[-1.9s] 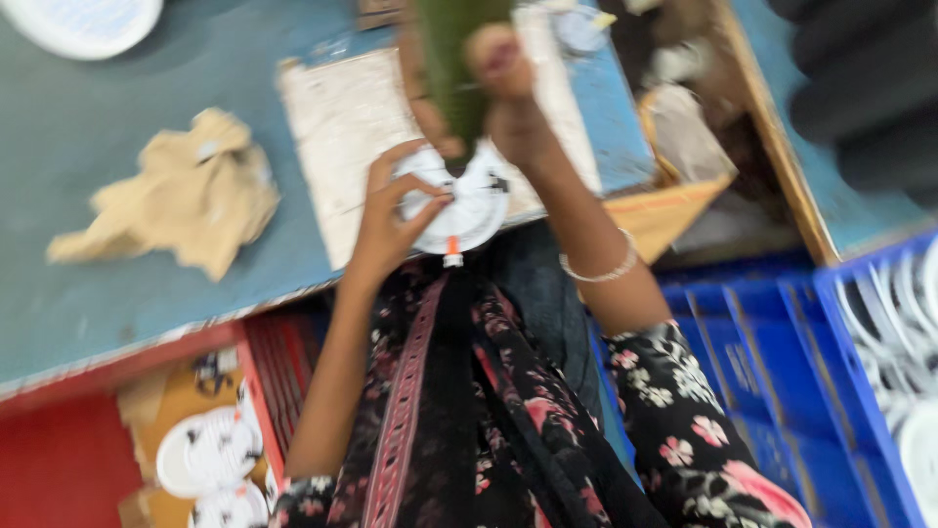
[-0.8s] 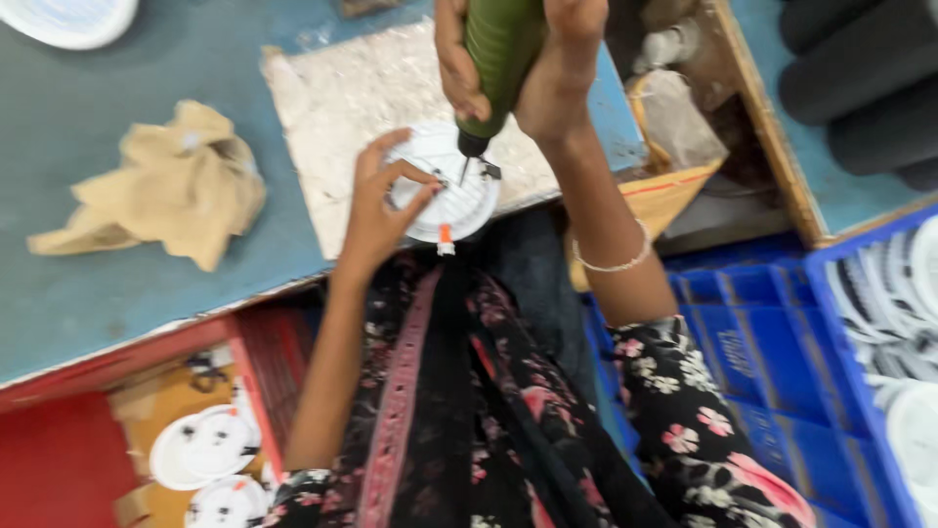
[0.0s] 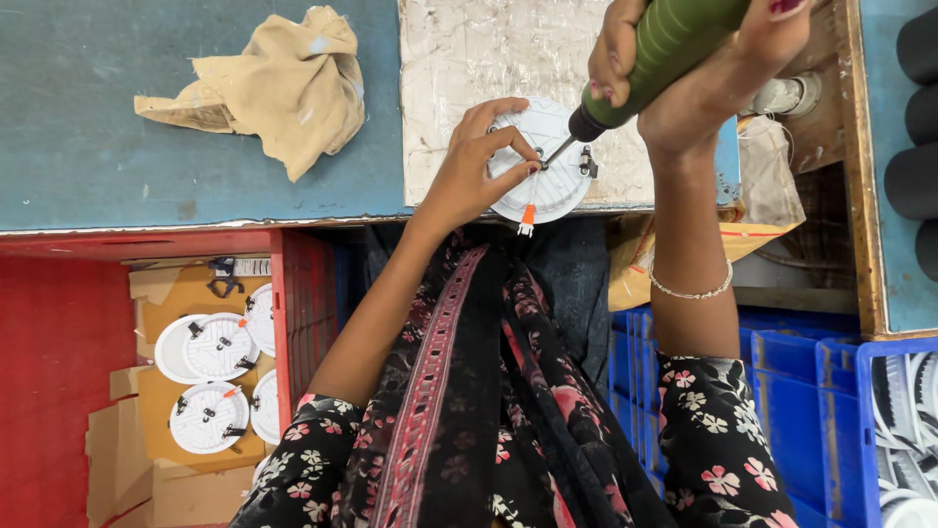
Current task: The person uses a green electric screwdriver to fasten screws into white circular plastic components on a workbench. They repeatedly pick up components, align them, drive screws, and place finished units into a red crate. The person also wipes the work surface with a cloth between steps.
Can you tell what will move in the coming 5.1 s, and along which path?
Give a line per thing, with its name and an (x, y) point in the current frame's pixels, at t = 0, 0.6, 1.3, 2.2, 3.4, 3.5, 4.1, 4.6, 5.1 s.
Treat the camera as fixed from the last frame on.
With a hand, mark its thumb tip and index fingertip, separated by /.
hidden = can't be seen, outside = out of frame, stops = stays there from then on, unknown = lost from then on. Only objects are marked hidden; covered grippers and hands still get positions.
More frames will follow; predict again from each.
green electric screwdriver: (667, 41) (678, 43) (680, 35) (639, 83) (686, 36) (694, 39) (697, 34) (678, 57) outside
right hand: (781, 19)/(630, 68) (800, 70)/(642, 33) (784, 21)/(640, 21) (737, 56)/(621, 90) (801, 12)/(654, 25) (804, 23)/(654, 25) (807, 40)/(656, 6) (793, 27)/(646, 66) (846, 28)/(726, 12)

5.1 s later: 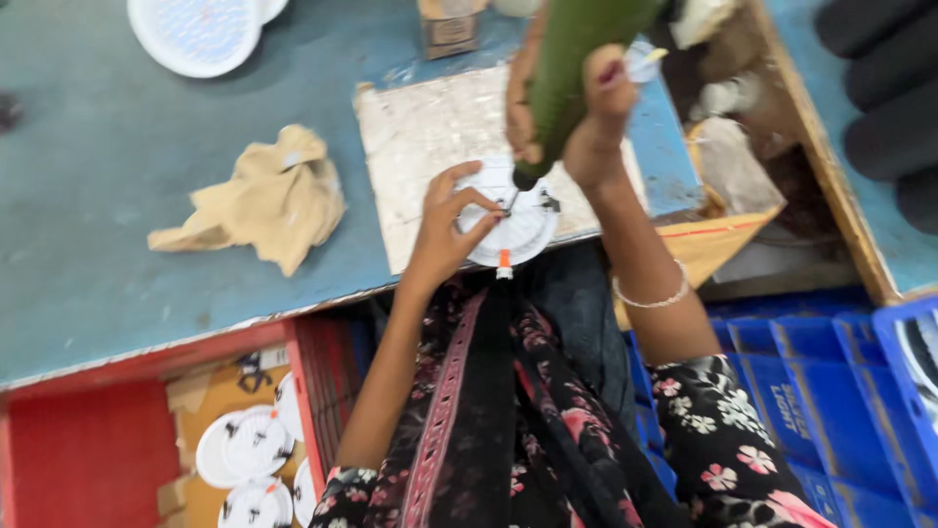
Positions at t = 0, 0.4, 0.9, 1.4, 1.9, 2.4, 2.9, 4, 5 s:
green electric screwdriver: (575, 62) (607, 59) (612, 47) (580, 110) (628, 41) (603, 65) (587, 87) (554, 108) (599, 107)
right hand: (672, 74)/(588, 75) (632, 83)/(568, 89) (642, 58)/(564, 72) (650, 79)/(553, 110) (670, 63)/(574, 73) (665, 64)/(566, 74) (651, 60)/(561, 82) (610, 103)/(531, 103) (668, 116)/(566, 97)

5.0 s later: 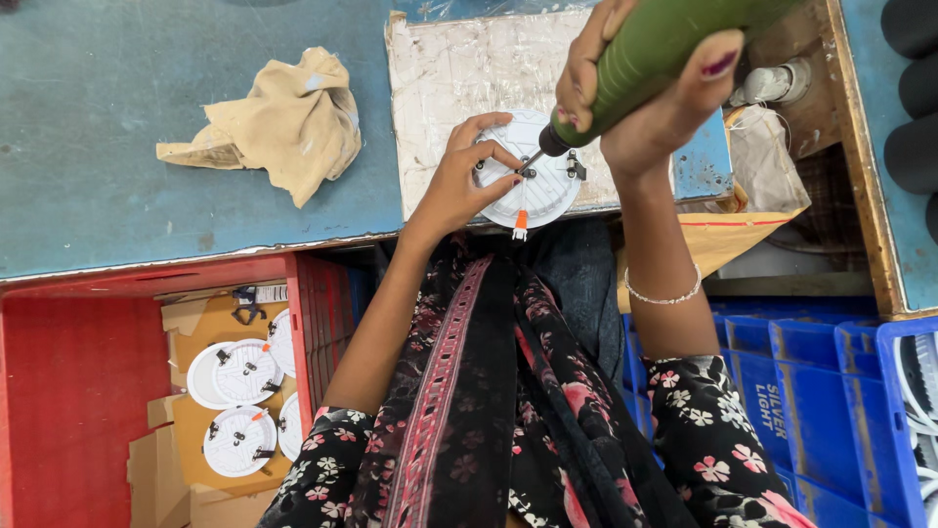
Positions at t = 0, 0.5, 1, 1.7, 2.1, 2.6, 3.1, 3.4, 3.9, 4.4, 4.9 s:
green electric screwdriver: (648, 51) (607, 61) (626, 37) (629, 34) (655, 36) (632, 42) (615, 64) (608, 63) (625, 45) (647, 41) (643, 48)
left hand: (517, 186)/(515, 171) (486, 150)/(497, 117) (490, 152)/(498, 133) stops
right hand: (728, 63)/(611, 40) (666, 64)/(573, 58) (704, 9)/(605, 26) (690, 38)/(600, 28) (740, 44)/(627, 28) (691, 48)/(604, 32) (639, 88)/(582, 60) (673, 31)/(610, 23) (707, 22)/(609, 19) (727, 38)/(618, 13) (729, 52)/(614, 31)

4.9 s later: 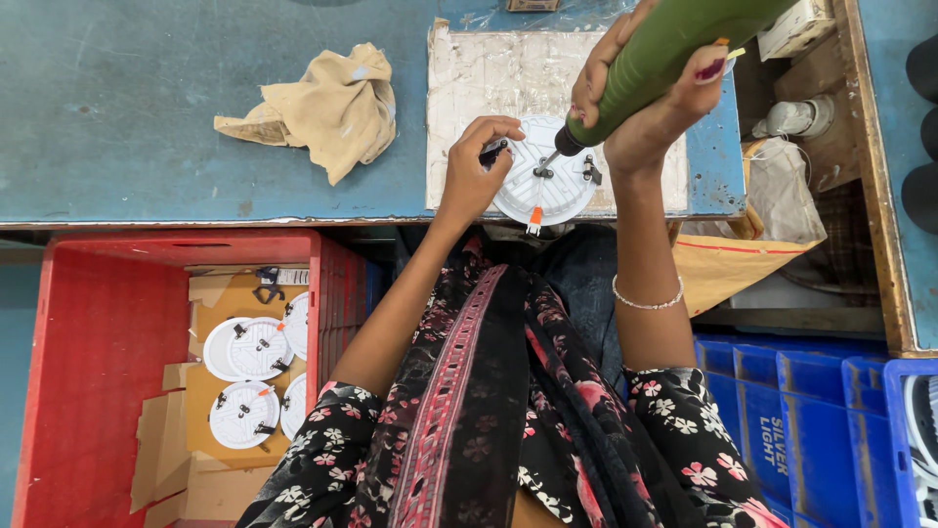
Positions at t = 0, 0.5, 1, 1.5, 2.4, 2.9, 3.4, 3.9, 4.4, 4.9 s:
green electric screwdriver: (652, 62) (646, 61) (644, 60) (628, 48) hidden hidden hidden hidden outside outside
white round plastic light fixture: (542, 172) (541, 172) (541, 172) (543, 176) (549, 179) (461, 98) (194, 341) (234, 415) (279, 320) (289, 312)
left hand: (505, 154)/(518, 139) (506, 154)/(519, 139) (506, 154)/(519, 141) (502, 158)/(515, 136) (534, 204)/(557, 192) (372, 105)/(392, 87) (101, 370)/(122, 362) (136, 413)/(154, 409) (295, 308)/(289, 305) (245, 311)/(234, 301)
right hand: (727, 68)/(628, 46) (718, 71)/(619, 49) (712, 62)/(619, 45) (699, 74)/(603, 60) unknown

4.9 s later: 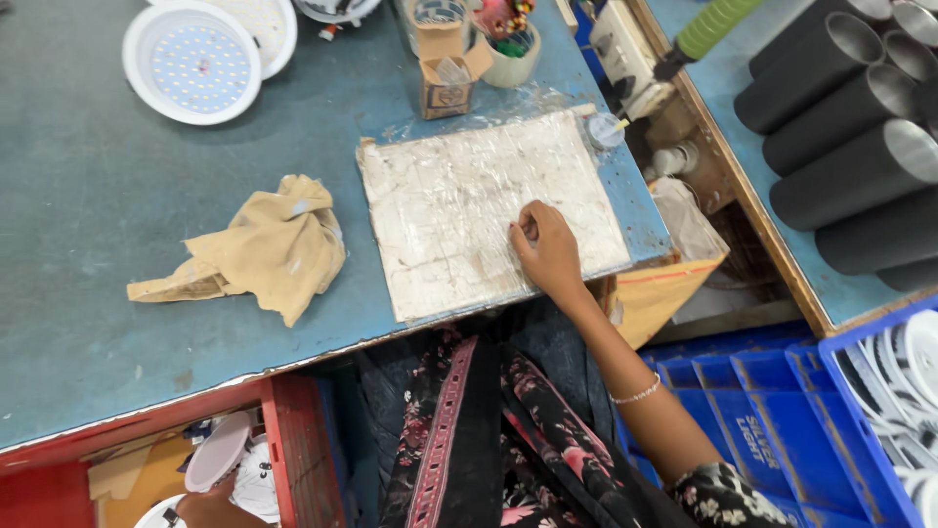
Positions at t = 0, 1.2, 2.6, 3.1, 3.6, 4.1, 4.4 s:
white round plastic light fixture: (192, 63) (181, 94) (435, 251) stops
beige cloth: (264, 249) (264, 249) (358, 238) (355, 214) (356, 213) (355, 247) (419, 264)
left hand: (164, 467)/(147, 459) (158, 120)/(151, 113) (356, 253)/(351, 210) (376, 219)/(353, 213) (349, 197)/(353, 208) (325, 264)/(335, 245) (402, 286)/(408, 260)
right hand: (514, 228)/(524, 227) (506, 231)/(514, 241) (478, 250)/(479, 207) (467, 256)/(466, 206) (477, 250)/(475, 207) (504, 228)/(521, 184) (445, 272)/(479, 213)

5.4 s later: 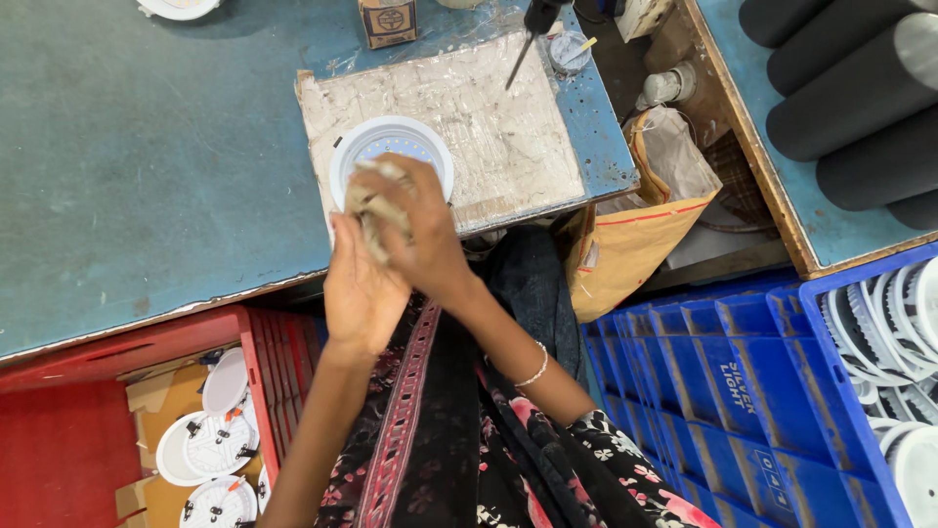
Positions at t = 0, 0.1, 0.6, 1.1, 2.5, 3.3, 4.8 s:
green electric screwdriver: (542, 12) (542, 12) (542, 12) (542, 12) (542, 12) (542, 12) outside
white round plastic light fixture: (391, 169) (391, 169) (391, 169) (391, 169) (371, 155) (409, 198) (410, 181)
beige cloth: (378, 208) (383, 225) (434, 217) (410, 221) outside stops
left hand: (342, 226)/(359, 178) (326, 218)/(338, 167) (405, 281)/(369, 181) (440, 313)/(406, 221) (290, 178)/(289, 133) (397, 186)/(373, 175) (414, 202)/(400, 154)
right hand: (376, 218)/(356, 181) (380, 218)/(375, 191) (429, 179)/(430, 184) (458, 162)/(448, 158) (436, 172)/(434, 151) outside outside

